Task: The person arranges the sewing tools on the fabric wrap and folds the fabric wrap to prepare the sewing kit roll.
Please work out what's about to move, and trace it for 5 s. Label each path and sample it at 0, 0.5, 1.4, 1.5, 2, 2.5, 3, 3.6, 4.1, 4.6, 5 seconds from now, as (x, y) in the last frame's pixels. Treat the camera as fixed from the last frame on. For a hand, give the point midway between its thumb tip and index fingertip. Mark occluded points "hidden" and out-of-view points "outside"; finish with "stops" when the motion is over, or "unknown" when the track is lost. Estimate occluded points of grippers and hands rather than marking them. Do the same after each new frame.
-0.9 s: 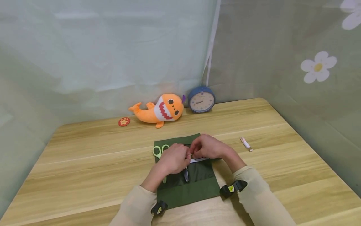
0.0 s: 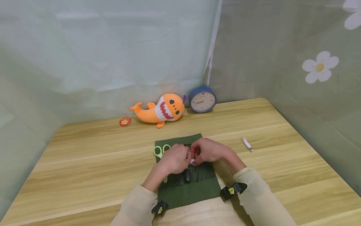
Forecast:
small white and pink needle case: (247, 144) (247, 144) (247, 144) (247, 144) (247, 144) (246, 144) (232, 136) (214, 141) (211, 144) (211, 147) (208, 148)
left hand: (181, 160) (181, 160) (181, 161) (182, 161) (186, 157) (195, 160) (194, 160) (194, 160) (194, 159) stops
right hand: (187, 162) (187, 164) (190, 157) (197, 147) (245, 142) (243, 150) (230, 141) (212, 141) (209, 140) (207, 141) (204, 141)

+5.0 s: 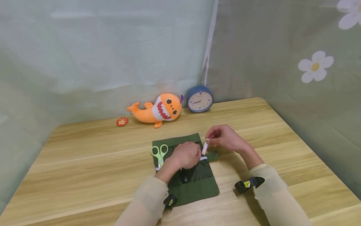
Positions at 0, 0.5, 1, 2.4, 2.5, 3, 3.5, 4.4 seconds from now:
small white and pink needle case: (205, 148) (203, 149) (202, 151) (203, 160) (203, 160) stops
left hand: (192, 157) (192, 157) (192, 158) (191, 157) (191, 157) (189, 156) (152, 141) (146, 147)
right hand: (202, 141) (198, 142) (196, 144) (195, 152) (195, 152) (198, 147) (212, 172) (213, 190)

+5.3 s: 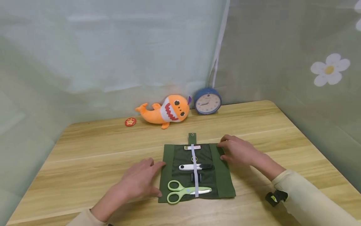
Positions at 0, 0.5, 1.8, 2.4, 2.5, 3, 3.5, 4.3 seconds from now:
green fabric tool wrap: (196, 171) (196, 168) (195, 166) (194, 165) (194, 163) (193, 159) stops
left hand: (156, 181) (158, 177) (161, 193) (158, 193) (158, 191) (156, 176) (157, 159) (157, 162)
right hand: (214, 153) (210, 146) (218, 185) (219, 179) (219, 178) (219, 164) (212, 152) (210, 152)

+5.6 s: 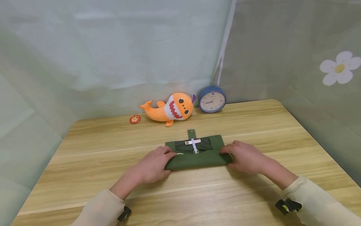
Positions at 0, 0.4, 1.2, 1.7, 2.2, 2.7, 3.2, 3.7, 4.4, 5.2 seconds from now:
green fabric tool wrap: (197, 154) (197, 152) (195, 147) (195, 145) stops
left hand: (168, 164) (168, 160) (161, 153) (163, 147) (161, 145) (161, 143) (184, 140) stops
right hand: (219, 160) (219, 156) (217, 145) (213, 136) (209, 133) (209, 138) (209, 138) (192, 129) (187, 133) (186, 133)

